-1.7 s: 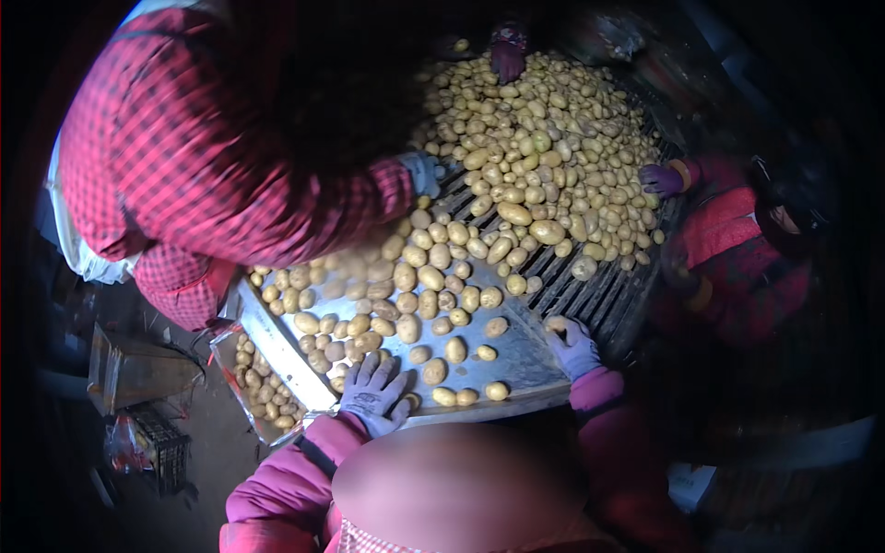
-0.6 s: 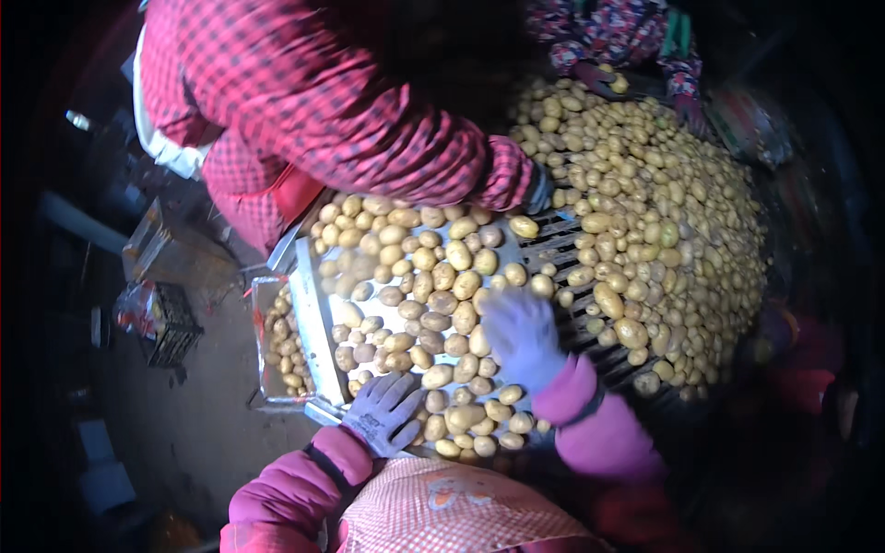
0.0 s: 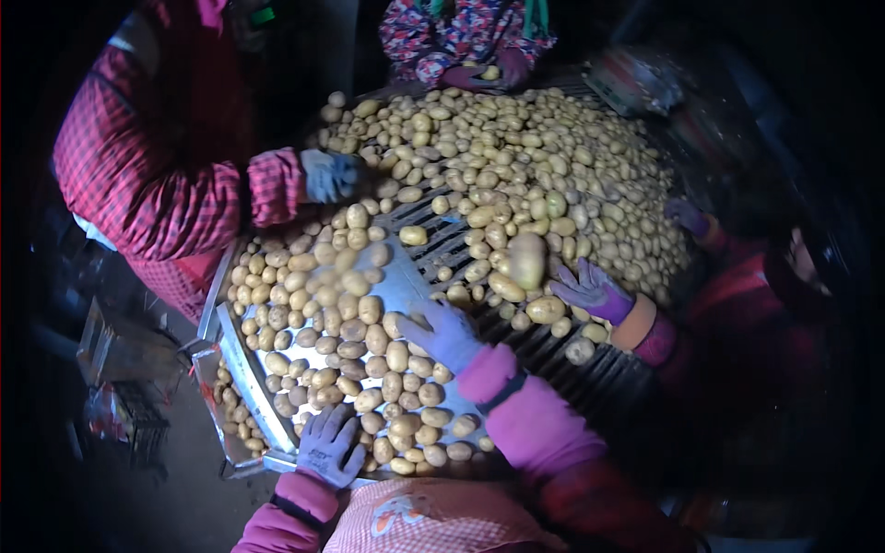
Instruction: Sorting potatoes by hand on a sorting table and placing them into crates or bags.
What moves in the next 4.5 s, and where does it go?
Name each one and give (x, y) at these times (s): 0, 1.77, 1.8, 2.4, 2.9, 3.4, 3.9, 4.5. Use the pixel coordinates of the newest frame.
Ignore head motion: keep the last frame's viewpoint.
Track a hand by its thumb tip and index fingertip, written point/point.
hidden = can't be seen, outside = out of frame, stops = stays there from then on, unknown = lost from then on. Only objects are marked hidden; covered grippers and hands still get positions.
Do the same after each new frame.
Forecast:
small oval yellow potato: hidden (278, 501) (275, 506) (276, 474) (270, 501) (267, 524) (270, 543) (280, 511)
left hand: (362, 451)/(356, 422) (265, 484)/(279, 474) (261, 488)/(274, 477) (265, 451)/(291, 457) (260, 404)/(271, 407) (244, 518)/(249, 502) (246, 535)/(257, 528) (274, 473)/(303, 473)
right hand: (403, 331)/(419, 326) (426, 453)/(424, 407) (421, 453)/(416, 408) (481, 443)/(494, 416) (484, 413)/(491, 398) (373, 350)/(369, 319) (370, 361)/(367, 319) (370, 455)/(374, 418)

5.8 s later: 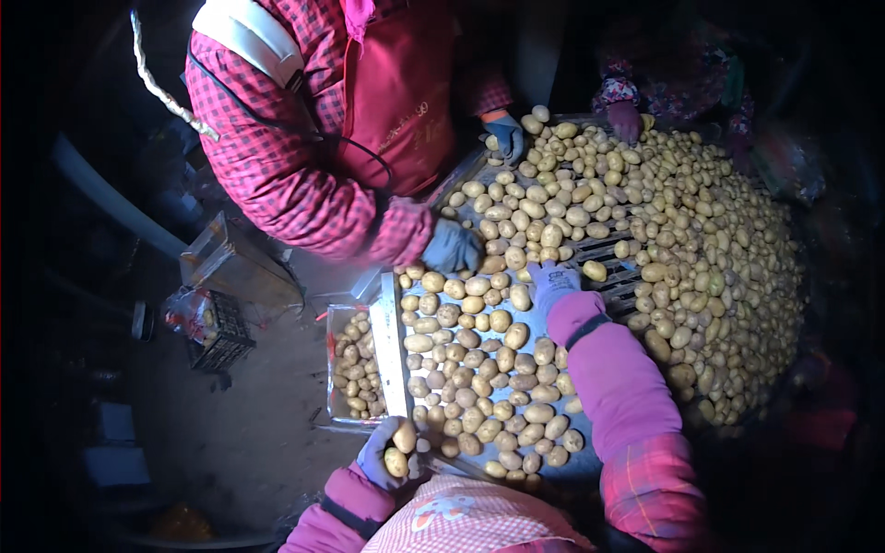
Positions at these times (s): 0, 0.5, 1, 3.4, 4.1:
small oval yellow potato: (396, 462) (402, 432) (417, 444) (331, 503) (372, 471)
elongated yellow potato: (405, 435) (403, 402) (419, 422) hidden (391, 452)
small pale potato: hidden (470, 369) (441, 436) hidden (404, 476)
left hand: (389, 418)/(417, 427) (385, 385)/(437, 388) (404, 410)/(434, 407) (325, 487)/(331, 463) (367, 440)/(400, 428)
right hand: (529, 278)/(528, 269) (487, 379)/(487, 363) (545, 250)/(548, 230) (546, 309)/(549, 293) (460, 410)/(460, 375)

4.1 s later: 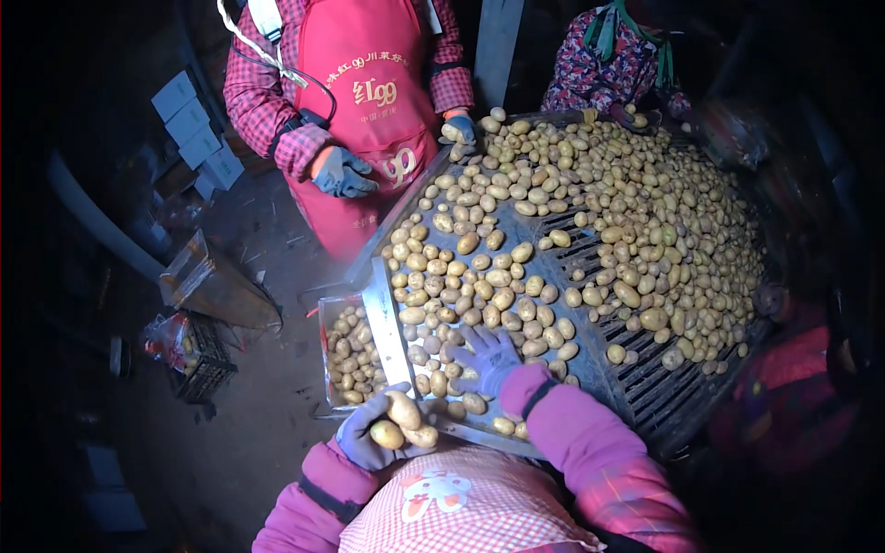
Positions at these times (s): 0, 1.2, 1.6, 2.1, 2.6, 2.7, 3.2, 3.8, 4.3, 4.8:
small oval yellow potato: (387, 434) (392, 403) (404, 411) (438, 412) (452, 412) stops
elongated yellow potato: (404, 411) (406, 382) (417, 391) (452, 392) (467, 395) (462, 395) (462, 396) (454, 394) (454, 393) (462, 392)
small pale potato: (420, 434) (421, 404) (432, 412) (466, 418) (480, 419) stops
large long potato: hidden (626, 294) (626, 294) (624, 291) (534, 359) (522, 399) stops
round pale potato: hidden hidden hidden hidden hidden hidden hidden hidden (576, 325) (557, 356)
left hand: (380, 398)/(409, 388) (388, 363)/(416, 364) (403, 376)/(428, 383) (439, 370)/(467, 382) (455, 373)/(480, 383) (452, 374)/(476, 383) (450, 374)/(476, 382) (439, 375)/(468, 384) (437, 371)/(470, 383) (450, 369)/(482, 380)
right hand: (458, 379)/(453, 345) (513, 371)/(536, 350) (589, 351)/(600, 338) (609, 308)/(624, 295) (562, 347)/(567, 326) (615, 309)/(625, 298) (609, 291)/(616, 275) (581, 269)/(580, 258) (571, 331)/(570, 304) (548, 370)/(555, 340)

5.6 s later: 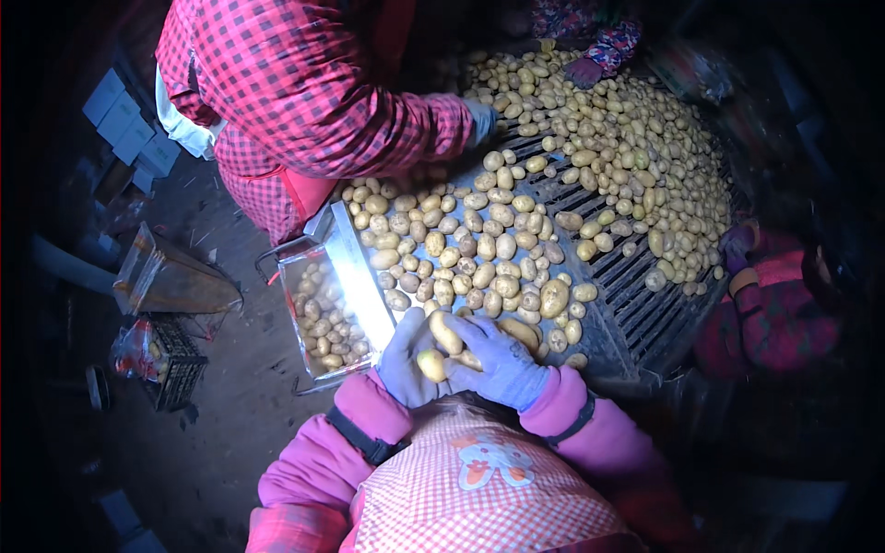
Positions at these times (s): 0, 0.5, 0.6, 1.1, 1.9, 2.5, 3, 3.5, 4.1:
small oval yellow potato: (431, 365) (438, 367) (443, 367) (439, 345) (454, 370) (515, 380) (628, 450) hidden hidden
elongated yellow potato: (445, 333) (461, 323) (464, 320) (509, 305) (472, 335) (594, 405) (644, 433) hidden hidden
small pale potato: (467, 359) (469, 369) (474, 368) (472, 320) (476, 370) (588, 421) (636, 439) hidden hidden
left hand: (416, 308)/(469, 316) (446, 327)/(480, 334) (455, 330)/(485, 334) (443, 313)/(467, 301) (438, 320)/(482, 334) (519, 347)/(545, 368) (564, 388)/(563, 399) (474, 378)/(486, 401) (463, 353)/(476, 375)
right hand: (458, 357)/(454, 319) (477, 340)/(463, 323) (477, 332)/(460, 320) (506, 320)/(491, 304) (471, 356)/(464, 325) (496, 394)/(514, 350) (644, 437)/(642, 427) (628, 419)/(619, 414) (502, 347)/(500, 321)

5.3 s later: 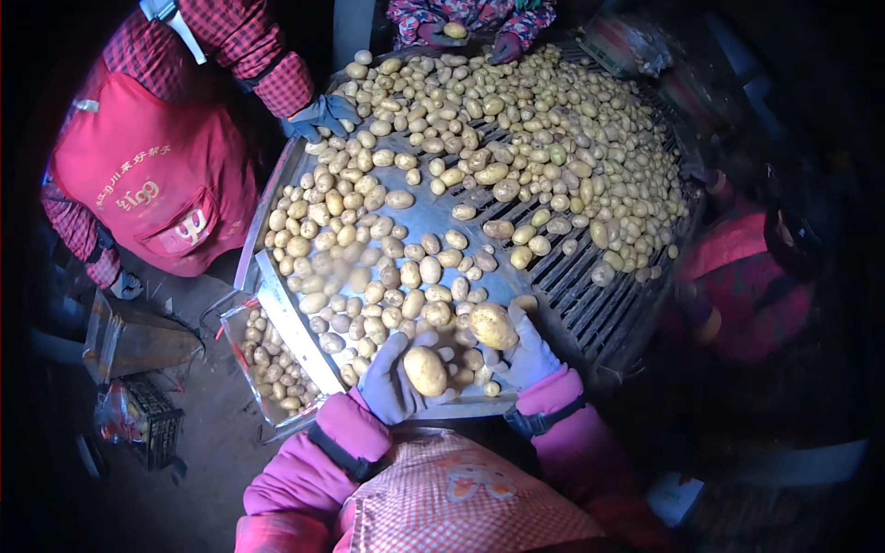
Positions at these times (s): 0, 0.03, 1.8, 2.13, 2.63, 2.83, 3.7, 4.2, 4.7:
small spotted potato: hidden hidden hidden (523, 375) (523, 375) (523, 375) (528, 375) (513, 400) (645, 412)
left hand: (397, 332)/(439, 337) (400, 332)/(442, 338) (461, 432)/(464, 414) (473, 390)/(479, 353) (428, 373)/(437, 340) (415, 417)/(417, 384) (446, 331)/(441, 286) (438, 305)/(438, 275) (445, 299)/(439, 266)
right hand: (509, 316)/(491, 311) (511, 316)/(486, 315) (604, 415)/(606, 408) (547, 368)/(551, 357) (547, 369)/(551, 360) (535, 350)/(537, 339) (527, 354)/(515, 353) (529, 371)/(504, 374) (646, 405)/(646, 403)

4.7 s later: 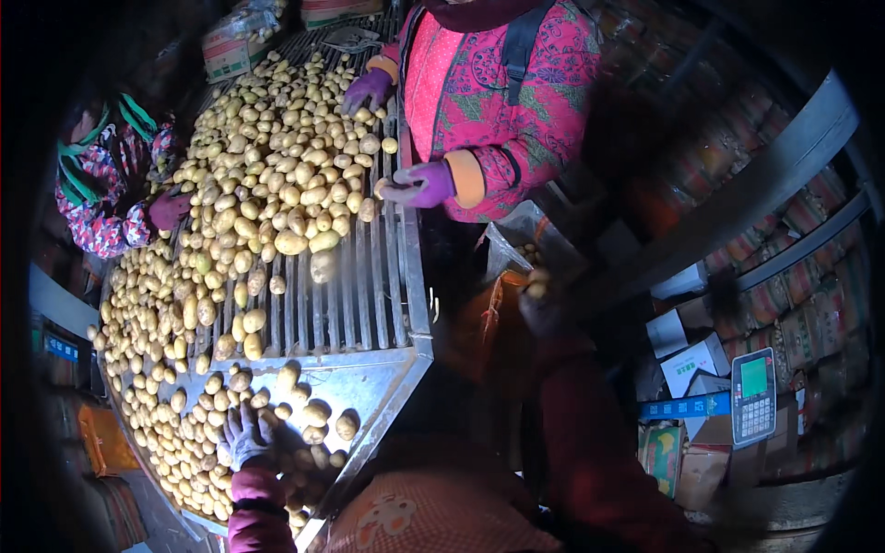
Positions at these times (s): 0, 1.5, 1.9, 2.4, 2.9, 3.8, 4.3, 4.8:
small greenish-yellow potato: hidden hidden hidden hidden hidden hidden (286, 354) (299, 507)
left hand: (267, 422)/(244, 403) (312, 472)/(296, 446) (329, 522)/(310, 504) (328, 517)/(302, 497) (331, 515)/(302, 498) (331, 514)/(297, 496) (314, 507)/(286, 492) (272, 500)/(284, 486)
right hand: (523, 289)/(524, 285) (401, 329)/(406, 318) (377, 382)/(378, 371) (267, 451)/(250, 441) (268, 340)/(257, 316) (263, 296)/(251, 284) (283, 374)/(286, 356) (274, 436)/(267, 431)

